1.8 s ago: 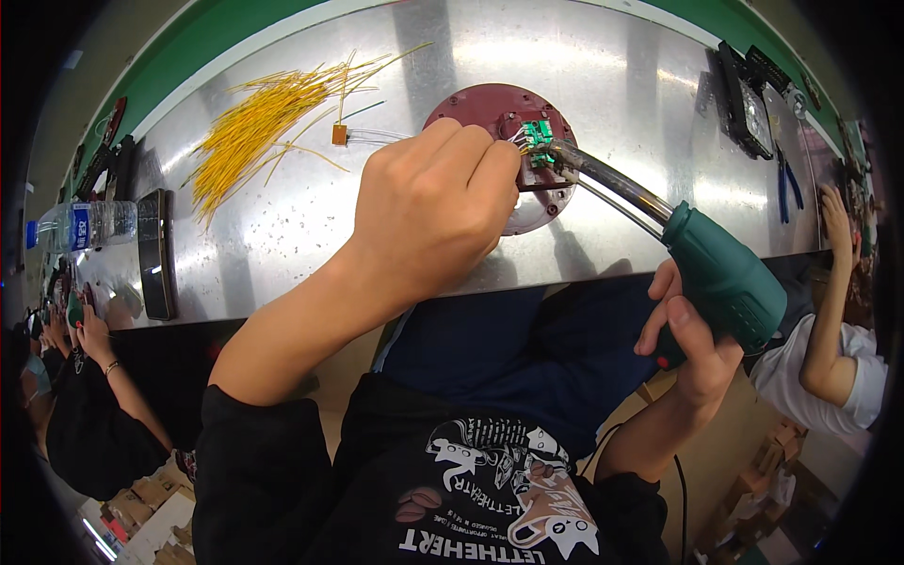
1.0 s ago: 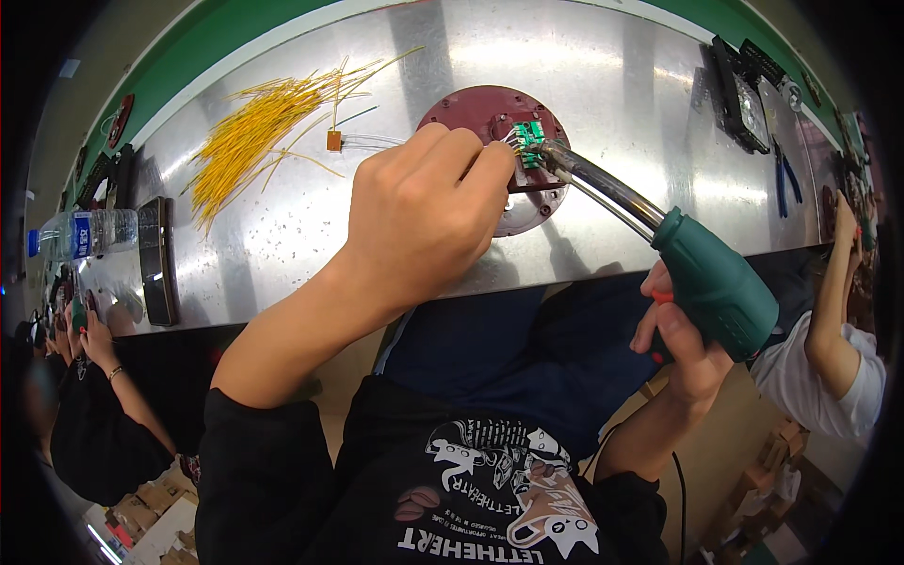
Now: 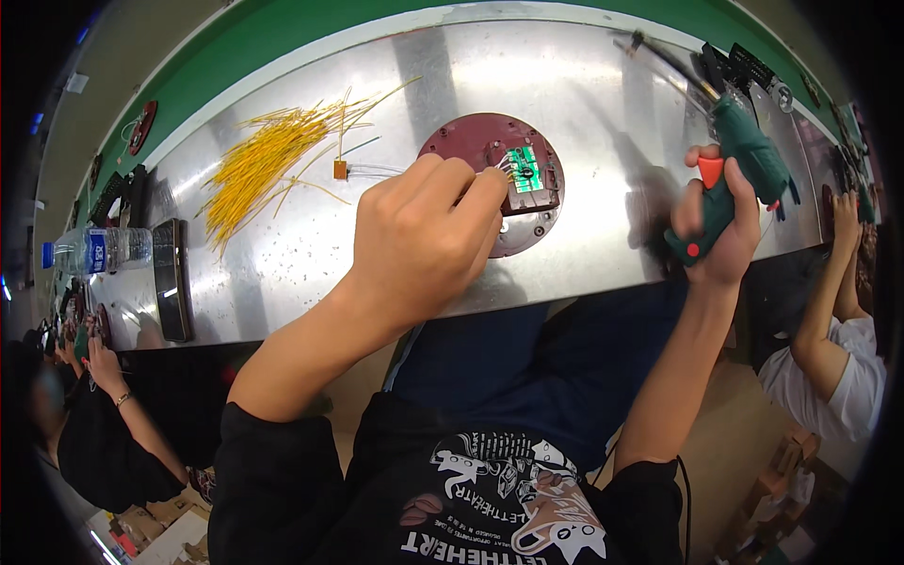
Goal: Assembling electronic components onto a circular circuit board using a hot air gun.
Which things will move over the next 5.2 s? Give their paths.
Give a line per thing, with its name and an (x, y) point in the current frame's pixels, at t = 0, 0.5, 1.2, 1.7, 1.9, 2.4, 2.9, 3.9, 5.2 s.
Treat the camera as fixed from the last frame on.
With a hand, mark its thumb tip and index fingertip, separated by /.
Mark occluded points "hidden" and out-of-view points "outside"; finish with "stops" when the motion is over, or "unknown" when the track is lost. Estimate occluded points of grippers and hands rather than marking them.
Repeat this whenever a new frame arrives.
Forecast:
green soldering gun: (743, 144) (738, 156) (736, 156) (748, 166) (757, 185) (759, 194) (759, 184) (759, 175) (759, 175)
maroon disc with circuit board: (490, 184) (501, 175) (512, 180) (551, 145) outside outside stops
maroon disc with circuit board: hidden hidden outside outside outside outside (521, 165) (508, 192) (499, 191)
thin yellow wire: (508, 175) (508, 174) (503, 176) (486, 135) hidden hidden hidden hidden hidden
left hand: (483, 197)/(494, 185) (484, 202)/(494, 186) (480, 200)/(487, 184) (501, 156)/(501, 96) outside outside (551, 181)/(556, 120) (491, 147)/(496, 122) (263, 110)/(271, 102)
right hand: (735, 165)/(703, 150) (725, 174)/(695, 162) (722, 171)/(693, 159) (729, 168)/(702, 161) (738, 181)/(714, 172) (740, 188)/(717, 177) (739, 181)/(713, 173) (742, 177)/(717, 162) (738, 180)/(716, 164)

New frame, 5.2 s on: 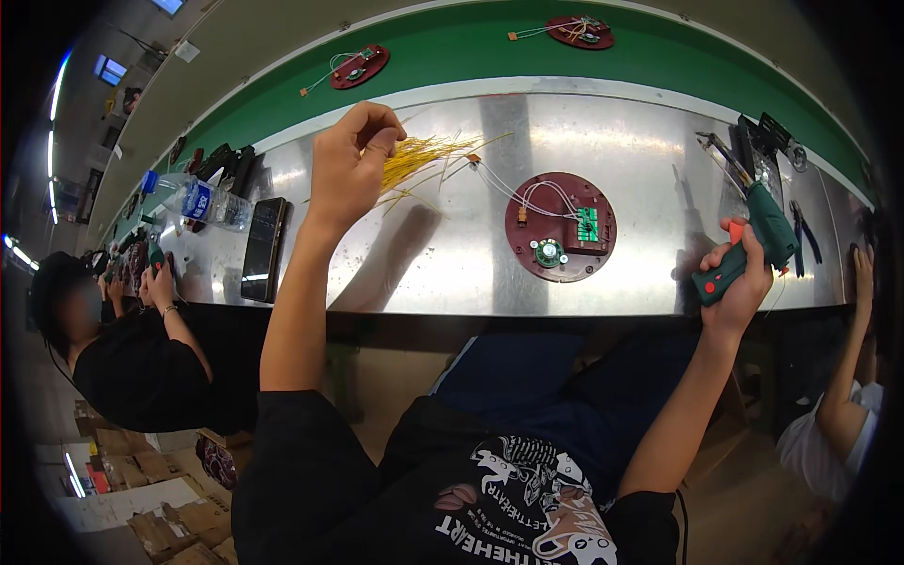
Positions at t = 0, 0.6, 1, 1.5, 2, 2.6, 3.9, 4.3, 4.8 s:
green soldering gun: (768, 222) (738, 331) (696, 346) (700, 331) (707, 324) (718, 328) (694, 336) (696, 327) (697, 329)
thin yellow wire: (401, 130) (546, 227) (548, 225) (549, 225) (549, 224) (550, 225) (565, 227) stops
left hand: (390, 131)/(396, 127) (528, 233)/(534, 226) (525, 232)/(529, 226) (526, 232)/(534, 220) (529, 232)/(526, 232) (527, 233)/(534, 222) (540, 233)/(550, 221) stops
right hand: (750, 227)/(734, 216) (695, 354)/(702, 300) (650, 373)/(665, 329) (659, 361)/(666, 320) (670, 357)/(673, 317) (677, 356)/(680, 324) (652, 364)/(666, 320) (654, 357)/(664, 318) (656, 360)/(669, 311)

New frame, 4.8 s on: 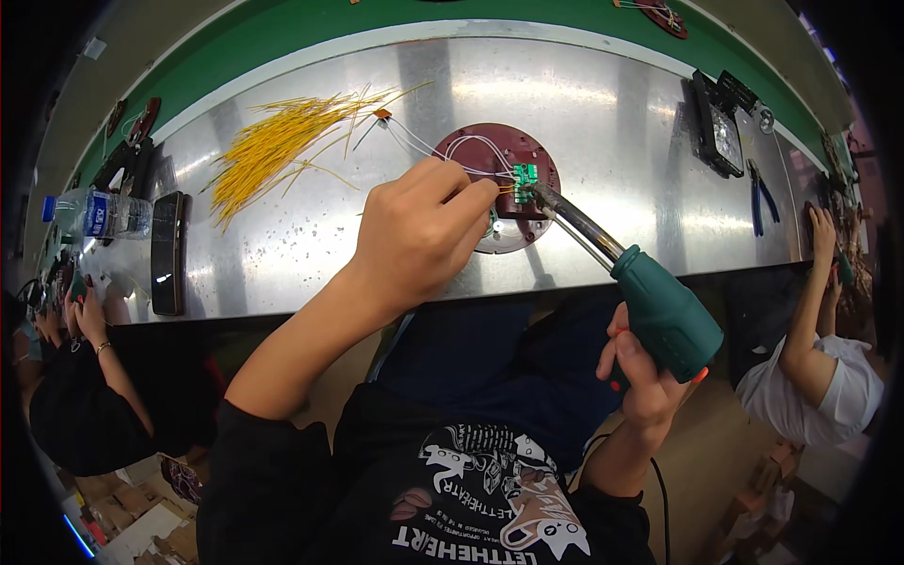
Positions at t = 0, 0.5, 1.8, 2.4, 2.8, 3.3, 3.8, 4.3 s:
green soldering gun: (664, 308) (671, 305) (726, 189) (737, 214) (738, 234) (731, 229) (739, 207) (741, 207)
maroon disc with circuit board: (494, 188) (494, 188) (494, 188) outside outside stops
maroon disc with circuit board: (304, 24) (304, 24) (304, 24) (304, 24) outside (622, 104) (511, 201) (511, 201)
thin yellow wire: (504, 186) (503, 186) (469, 191) hidden hidden hidden hidden hidden
left hand: (476, 206)/(487, 191) (476, 206)/(489, 192) (425, 175)/(398, 134) (454, 10)/outside outside (582, 112)/(574, 55) (376, 139)/(391, 80) (278, 119)/(289, 103)
right hand: (617, 343)/(630, 287) (622, 341)/(634, 283) (710, 200)/(686, 189) (714, 212)/(701, 197) (713, 227)/(702, 212) (709, 218)/(701, 204) (715, 202)/(701, 192) (712, 203)/(698, 194)

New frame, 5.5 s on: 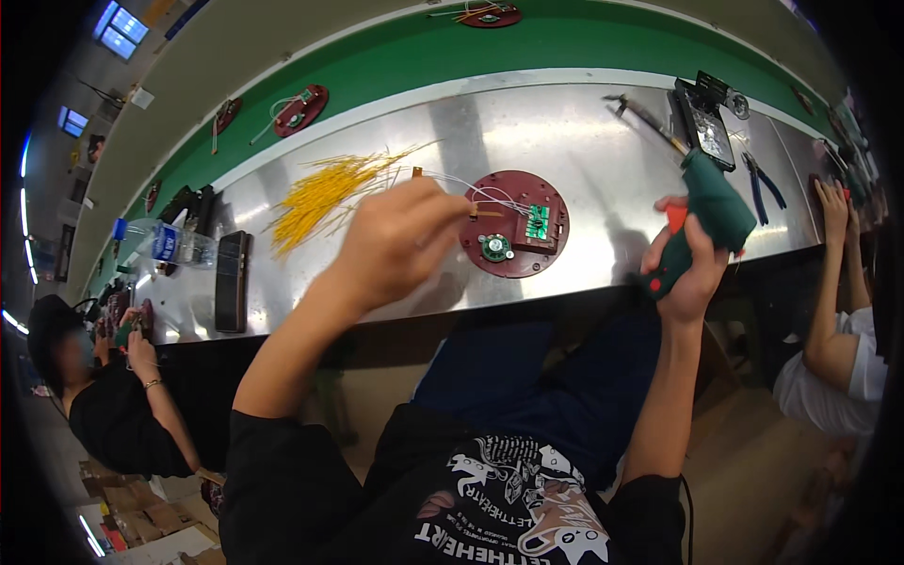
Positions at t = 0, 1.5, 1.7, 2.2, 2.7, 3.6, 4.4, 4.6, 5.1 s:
green soldering gun: (716, 199) (690, 280) (688, 279) (708, 289) (696, 273) (691, 284) (725, 235) (724, 181) (715, 179)
thin yellow wire: (483, 213) (517, 224) (516, 223) (517, 224) stops
left hand: (453, 216)/(455, 202) (497, 240)/(502, 225) (497, 239)/(502, 224) (498, 237)/(503, 224) (462, 206)/(462, 185) (499, 238)/(508, 224) stops
right hand: (692, 222)/(675, 198) (670, 315)/(658, 284) (667, 312)/(657, 284) (682, 320)/(670, 289) (673, 302)/(660, 271) (670, 318)/(657, 287) (706, 256)/(691, 222) (709, 196)/(681, 186) (710, 189)/(679, 191)

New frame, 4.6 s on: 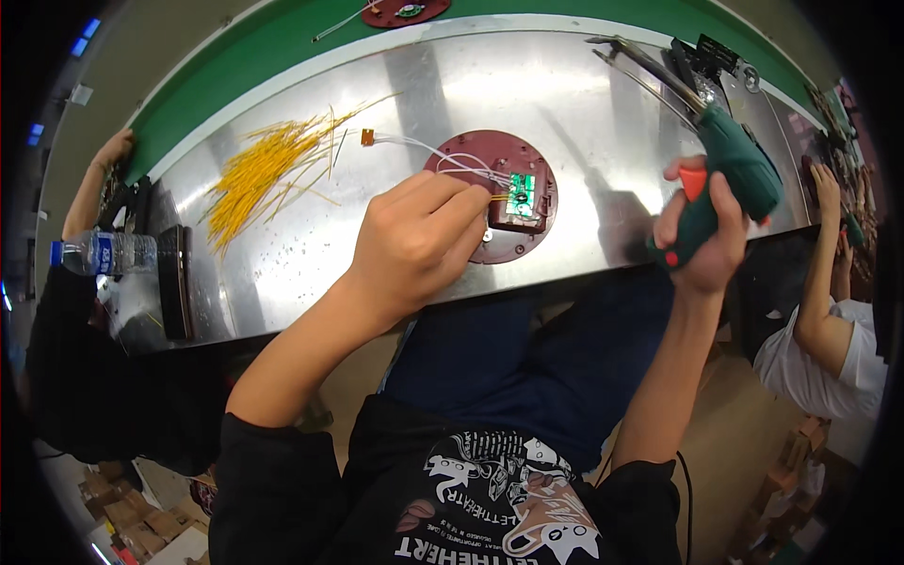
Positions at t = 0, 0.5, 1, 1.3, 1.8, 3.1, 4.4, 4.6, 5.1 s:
green soldering gun: (736, 160) (722, 154) (722, 156) (719, 156) (723, 160) (759, 201) (754, 187) (756, 193) (770, 209)
maroon disc with circuit board: (490, 196) (490, 196) (490, 196) (490, 196) (496, 183) outside stops
maroon disc with circuit board: (407, 8) (407, 8) (407, 8) (407, 8) (407, 8) (558, 21) (474, 174) stops
thin yellow wire: hidden hidden hidden hidden hidden hidden (267, 127) (268, 126) (440, 122)
left hand: (475, 213)/(481, 200) (469, 214)/(481, 200) (463, 215)/(479, 196) (463, 214)/(478, 199) (482, 188)/(507, 148) (576, 40)/(549, 10) (255, 131)/(262, 129) (249, 116)/(260, 111) (419, 128)/(421, 119)
right hand: (719, 175)/(684, 157) (716, 165)/(679, 162) (711, 165)/(679, 158) (707, 163)/(676, 158) (711, 166)/(680, 160) (746, 201)/(713, 180) (734, 192)/(706, 173) (734, 192)/(706, 173) (748, 215)/(719, 185)

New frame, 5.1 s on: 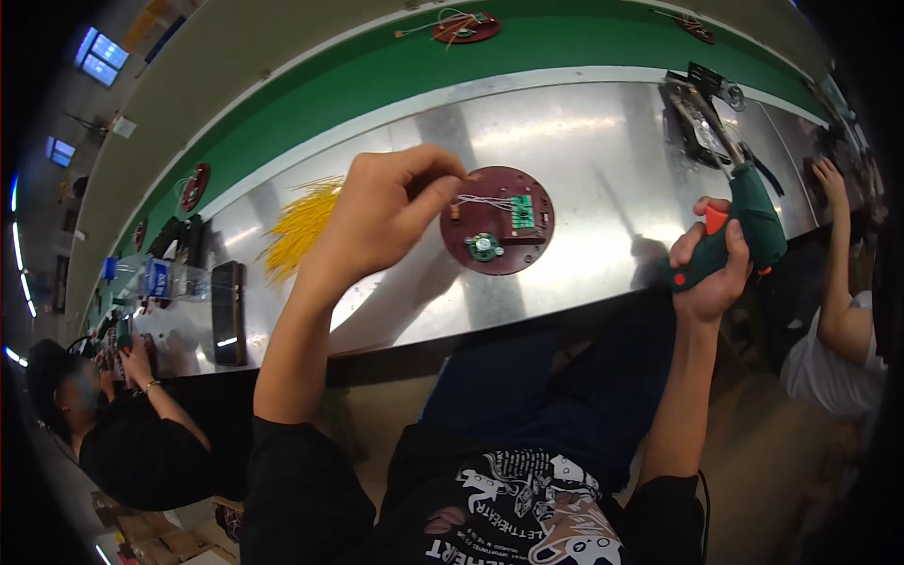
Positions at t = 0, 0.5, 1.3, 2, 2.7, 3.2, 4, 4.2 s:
green soldering gun: (756, 215) (682, 275) (669, 267) (688, 197) (688, 177) (689, 182) (697, 205) (671, 251)
thin yellow wire: (468, 178) (501, 216) stops
thin yellow wire: hidden hidden hidden hidden hidden (458, 180) (504, 212) (502, 215)
left hand: (451, 184)/(452, 176) (486, 229)/(489, 217) (491, 226)/(493, 216) (492, 224)/(494, 214) (494, 228)/(488, 218) (451, 191)/(449, 185) (490, 226)/(491, 213) (487, 226)/(488, 215)
right hand: (736, 224)/(708, 203) (654, 313)/(648, 263) (644, 310)/(636, 262) (669, 226)/(649, 194) (681, 198)/(647, 198) (681, 202)/(650, 202) (683, 235)/(652, 211) (654, 287)/(639, 249)

